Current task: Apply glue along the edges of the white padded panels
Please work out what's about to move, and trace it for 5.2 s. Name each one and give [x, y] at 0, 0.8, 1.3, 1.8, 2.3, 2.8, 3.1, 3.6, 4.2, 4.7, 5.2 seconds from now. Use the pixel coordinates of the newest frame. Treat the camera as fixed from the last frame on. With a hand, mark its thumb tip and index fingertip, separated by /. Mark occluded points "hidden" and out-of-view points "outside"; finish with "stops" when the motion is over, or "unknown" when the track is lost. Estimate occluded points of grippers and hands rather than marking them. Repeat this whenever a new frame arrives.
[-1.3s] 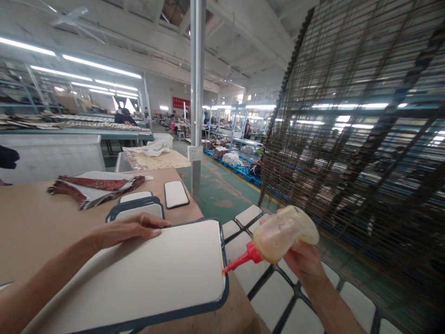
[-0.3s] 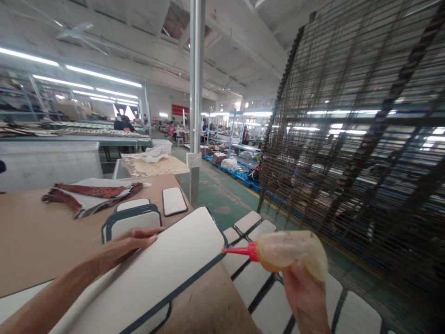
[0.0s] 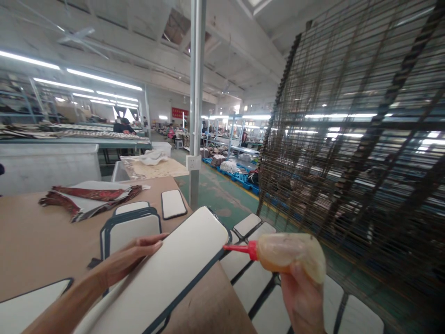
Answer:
glue squeeze bottle with red nozzle: [284, 253] [271, 255] [273, 253] [265, 258] [260, 263] [256, 269] [254, 275] [236, 298] [261, 228] [256, 230] [239, 233]
white padded panel with dark trim: [163, 276] [180, 270] [180, 270] [178, 270] [176, 274] [179, 266] [183, 261] [183, 246] [196, 253] stops
left hand: [166, 243]/[174, 235] [175, 242]/[179, 234] [175, 242]/[177, 233] [178, 238]/[179, 230] [179, 231]/[181, 224] [181, 224]/[184, 218] [182, 220]/[185, 216] [181, 214]/[178, 209] [192, 233]/[189, 220] [193, 234]/[190, 221] [191, 233]/[193, 221]
right hand: [294, 255]/[302, 238] [282, 256]/[288, 241] [284, 255]/[291, 239] [275, 260]/[280, 241] [269, 266]/[274, 248] [265, 270]/[270, 250] [262, 278]/[266, 254] [254, 291]/[257, 265] [269, 231]/[278, 222] [259, 234]/[267, 225] [241, 238]/[250, 226]

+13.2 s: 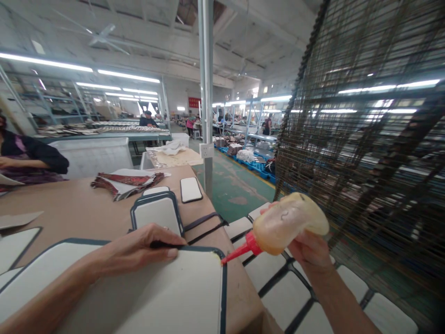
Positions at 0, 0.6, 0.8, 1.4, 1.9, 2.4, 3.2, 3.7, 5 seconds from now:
glue squeeze bottle with red nozzle: [282, 225] [270, 229] [269, 228] [274, 235] [278, 238] [283, 235] [272, 222] [252, 217] [249, 233]
white padded panel with dark trim: [136, 295] [121, 305] [120, 305] [127, 301] [127, 295] [143, 273] [169, 248] [151, 261] [165, 263]
left hand: [181, 255]/[189, 258] [172, 250]/[178, 262] [171, 247]/[176, 261] [172, 236]/[180, 248] [173, 234]/[180, 237] [173, 223]/[179, 220] [177, 211]/[181, 208] [163, 214]/[164, 212] [179, 200]/[175, 202]
right hand: [296, 229]/[285, 199] [279, 228]/[270, 199] [279, 229]/[273, 199] [282, 233]/[272, 209] [290, 239]/[275, 209] [293, 240]/[289, 208] [280, 223]/[288, 204] [259, 219]/[267, 201] [257, 231]/[260, 213]

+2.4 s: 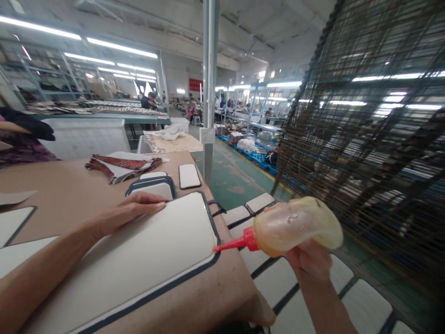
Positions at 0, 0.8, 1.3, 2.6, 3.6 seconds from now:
glue squeeze bottle with red nozzle: [289, 228] [277, 214] [255, 207] [250, 224] [257, 237]
white padded panel with dark trim: [136, 259] [164, 234] [145, 247] [160, 248] [182, 221]
left hand: [169, 209]/[176, 207] [174, 197]/[178, 194] [158, 200]/[160, 197] [176, 185]/[172, 188] [184, 177]/[185, 180]
right hand: [300, 235]/[297, 200] [286, 215]/[295, 196] [263, 210]/[272, 192] [260, 222]/[264, 203] [268, 240]/[271, 220]

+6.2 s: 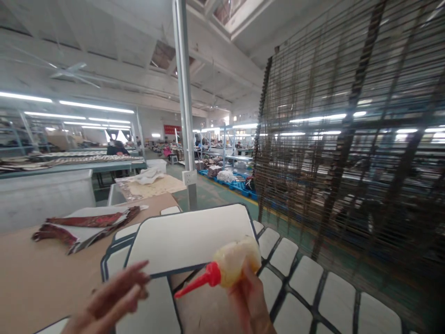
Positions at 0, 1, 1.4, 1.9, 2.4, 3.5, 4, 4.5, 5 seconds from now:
glue squeeze bottle with red nozzle: [231, 263] [282, 232] [305, 242] [315, 257] [315, 270] [322, 282] [329, 285] [322, 279] [311, 280]
white padded panel with dark trim: [191, 239] [155, 302] [174, 317] [174, 320] [169, 319] [167, 314] [180, 299] [195, 301] [196, 300]
left hand: [148, 283]/[153, 262] [186, 261]/[198, 246] [199, 268]/[210, 252] [204, 266]/[213, 251] [201, 263]/[212, 249] [194, 259]/[205, 246] [195, 256]/[203, 241] [200, 257]/[206, 243] [201, 255]/[204, 242]
right hand: [246, 258]/[242, 250] [294, 231]/[292, 220] [319, 247]/[311, 231] [332, 262]/[317, 230] [335, 277]/[312, 237] [342, 290]/[316, 239] [346, 292]/[348, 262] [338, 287]/[345, 266] [323, 283]/[326, 266]

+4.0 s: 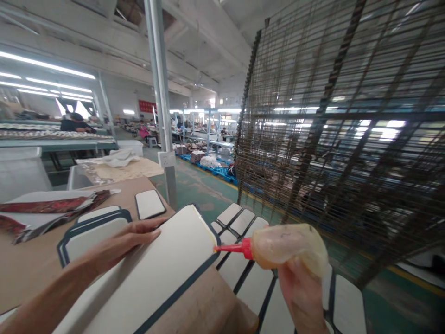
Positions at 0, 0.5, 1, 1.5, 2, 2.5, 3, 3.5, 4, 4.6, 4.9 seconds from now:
glue squeeze bottle with red nozzle: [282, 247] [278, 243] [269, 244] [266, 249] [264, 256] [262, 262] [255, 269] [237, 295] [308, 207] [300, 234] [288, 211]
white padded panel with dark trim: [149, 273] [166, 273] [167, 273] [167, 274] [169, 274] [172, 274] [174, 269] [174, 252] [170, 258] [168, 269] [174, 278]
left hand: [165, 234]/[176, 221] [172, 235]/[181, 222] [172, 233]/[179, 222] [178, 227]/[181, 217] [180, 221]/[185, 214] [186, 214]/[189, 211] [186, 208]/[188, 206] [178, 201]/[178, 199] [164, 232]/[169, 221] [165, 238]/[173, 221] [173, 249]/[183, 232]
right hand: [293, 250]/[299, 228] [288, 247]/[296, 231] [277, 246]/[282, 233] [276, 251]/[278, 234] [274, 258]/[276, 242] [272, 262]/[274, 243] [265, 269]/[268, 249] [254, 293]/[254, 260] [326, 209]/[314, 190] [316, 229]/[298, 198] [306, 214]/[288, 181]

